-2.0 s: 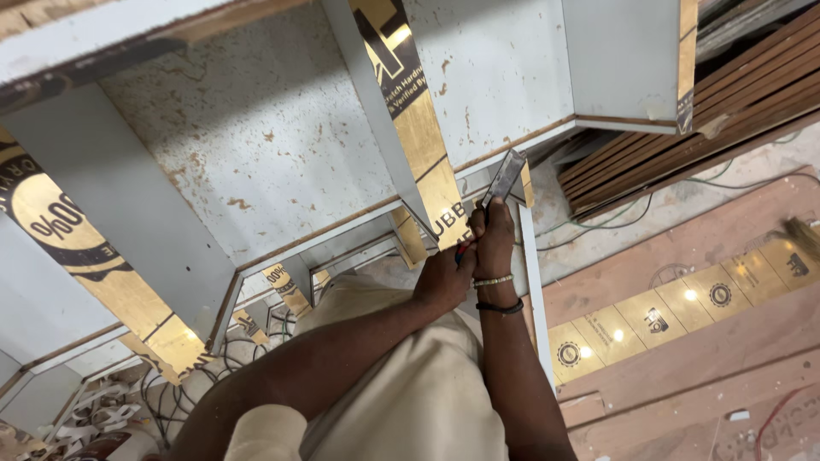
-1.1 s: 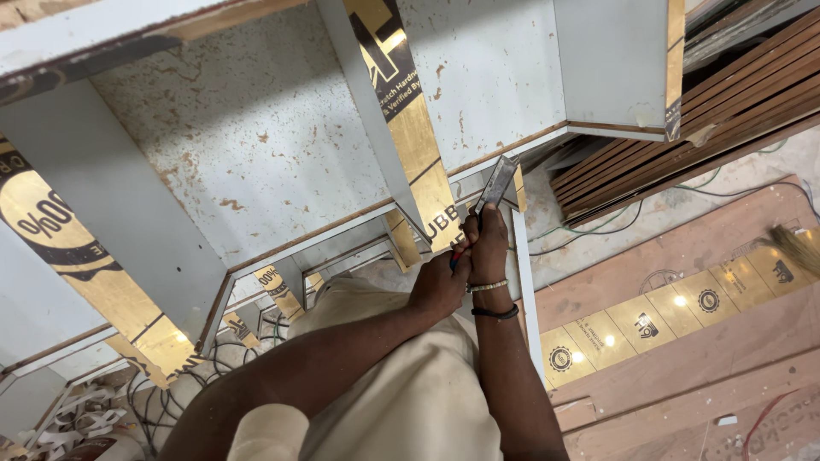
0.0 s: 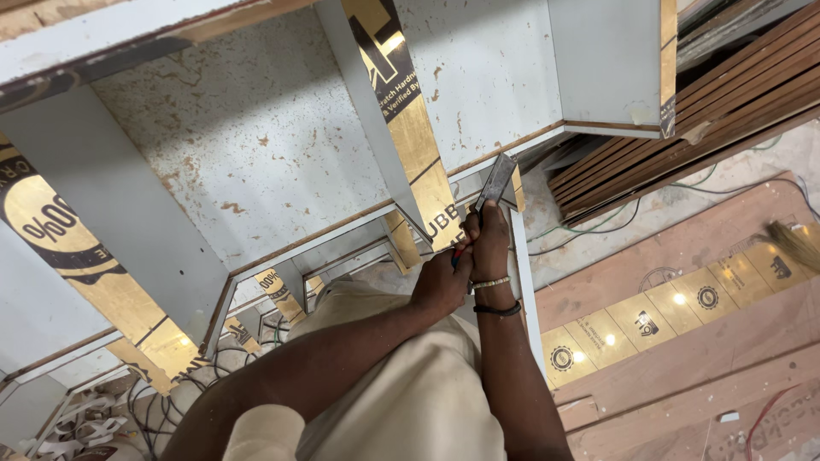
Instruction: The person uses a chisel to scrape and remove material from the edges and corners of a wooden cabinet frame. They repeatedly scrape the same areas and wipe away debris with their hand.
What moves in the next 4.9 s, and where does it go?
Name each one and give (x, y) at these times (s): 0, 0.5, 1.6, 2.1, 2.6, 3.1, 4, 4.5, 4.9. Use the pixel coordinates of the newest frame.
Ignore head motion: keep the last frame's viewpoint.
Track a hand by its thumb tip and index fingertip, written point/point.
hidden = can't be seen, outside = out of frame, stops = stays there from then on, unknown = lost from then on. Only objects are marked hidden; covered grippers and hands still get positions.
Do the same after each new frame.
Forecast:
chisel with blue and red handle: (479, 215) (478, 214) (481, 211) (482, 213) (482, 211) (531, 246) (574, 255) (561, 255) (561, 256)
left hand: (470, 250)/(466, 272) (470, 249)/(465, 271) (473, 247)/(466, 264) (473, 246)/(466, 264) (474, 248)/(468, 263) (494, 227)/(490, 240) (520, 163)/(521, 167) (493, 161)/(491, 167) (491, 164)/(489, 169)
right hand: (492, 199)/(481, 219) (491, 199)/(481, 217) (493, 196)/(487, 213) (496, 198)/(484, 215) (496, 195)/(487, 213) (555, 221)/(537, 229) (593, 227)/(578, 237) (577, 227)/(566, 243) (577, 227)/(567, 241)

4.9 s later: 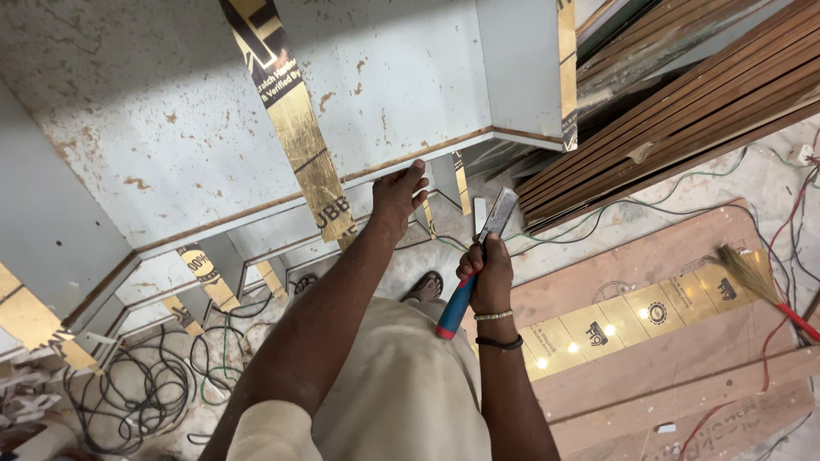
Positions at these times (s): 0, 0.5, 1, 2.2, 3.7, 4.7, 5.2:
chisel with blue and red handle: (478, 260) (482, 253) (491, 256) (504, 264) (433, 224) (407, 226) (402, 228)
left hand: (421, 165)/(420, 170) (423, 158)/(422, 163) (436, 158)/(429, 161) (476, 142)/(471, 148) (422, 252)/(420, 282) (397, 254)/(396, 283) (392, 252)/(392, 284)
right hand: (495, 233)/(484, 246) (498, 226)/(485, 239) (508, 231)/(495, 243) (525, 239)/(511, 249) (445, 211)/(433, 222) (419, 209)/(411, 222) (414, 208)/(405, 223)

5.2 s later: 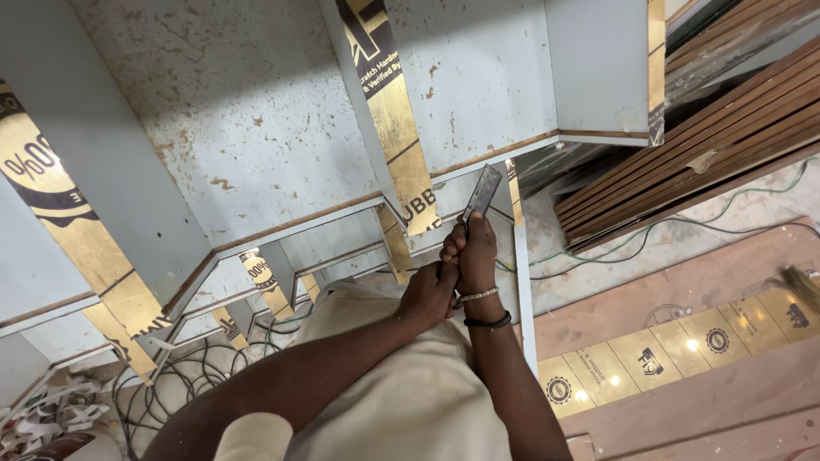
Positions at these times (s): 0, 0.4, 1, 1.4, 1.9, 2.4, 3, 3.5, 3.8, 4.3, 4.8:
left hand: (455, 258)/(454, 291) (454, 258)/(453, 288) (450, 258)/(449, 286) stops

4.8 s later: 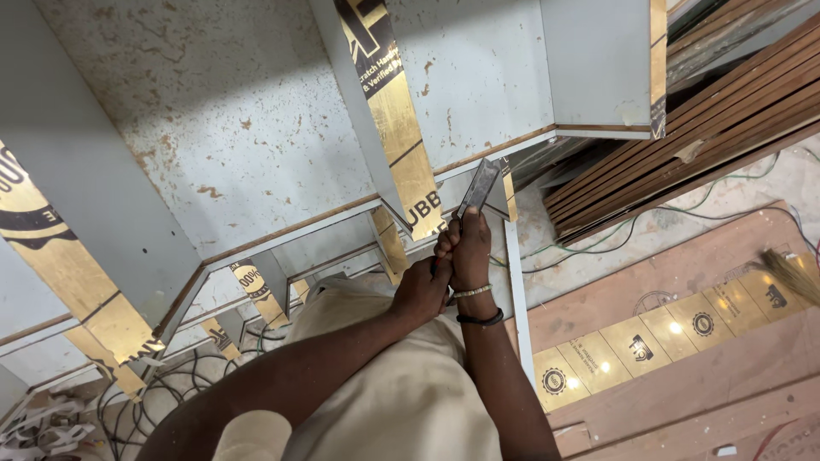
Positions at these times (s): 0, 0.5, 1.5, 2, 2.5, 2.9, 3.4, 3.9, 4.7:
chisel with blue and red handle: (459, 225) (460, 226) (464, 223) (469, 220) (514, 277) (682, 365) outside (737, 346) (614, 308)
left hand: (450, 256)/(447, 287) (449, 257)/(446, 288) (455, 254)/(450, 285) (460, 251)/(456, 282) (475, 277)/(464, 298) (470, 297)/(455, 316) (526, 281)/(505, 283) (621, 250)/(594, 250) (502, 287)/(514, 288)
right hand: (473, 208)/(462, 226) (475, 209)/(462, 225) (481, 202)/(469, 220) (485, 201)/(473, 218) (527, 244)/(533, 255) (719, 350)/(674, 360) outside outside (607, 268)/(580, 271)

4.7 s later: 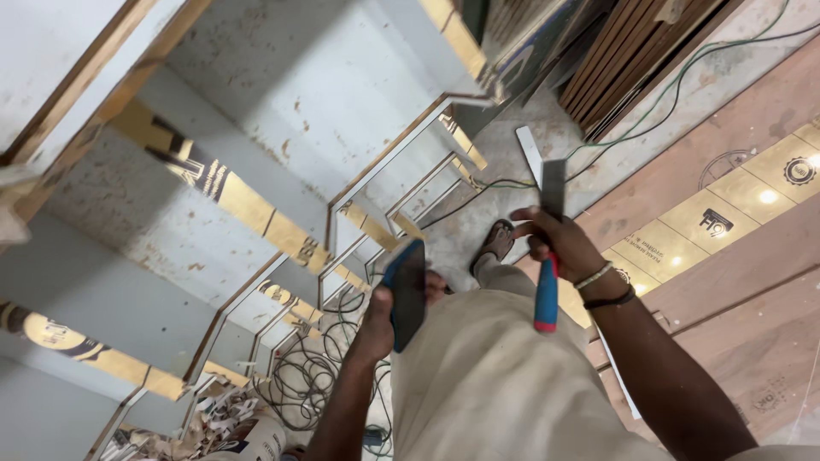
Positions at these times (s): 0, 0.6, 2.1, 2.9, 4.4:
chisel with blue and red handle: (550, 246) (462, 261) (448, 236) (447, 238) (430, 219)
smartphone in blue case: (405, 295) (359, 419) hidden hidden hidden
left hand: (380, 293)/(425, 270) (380, 380)/(375, 377) (375, 345)/(374, 313) (367, 327)/(368, 318) (420, 252)/(425, 270)
right hand: (533, 211)/(515, 218) (449, 233)/(440, 239) (432, 205)/(427, 213) (441, 213)/(438, 209) outside/(501, 421)

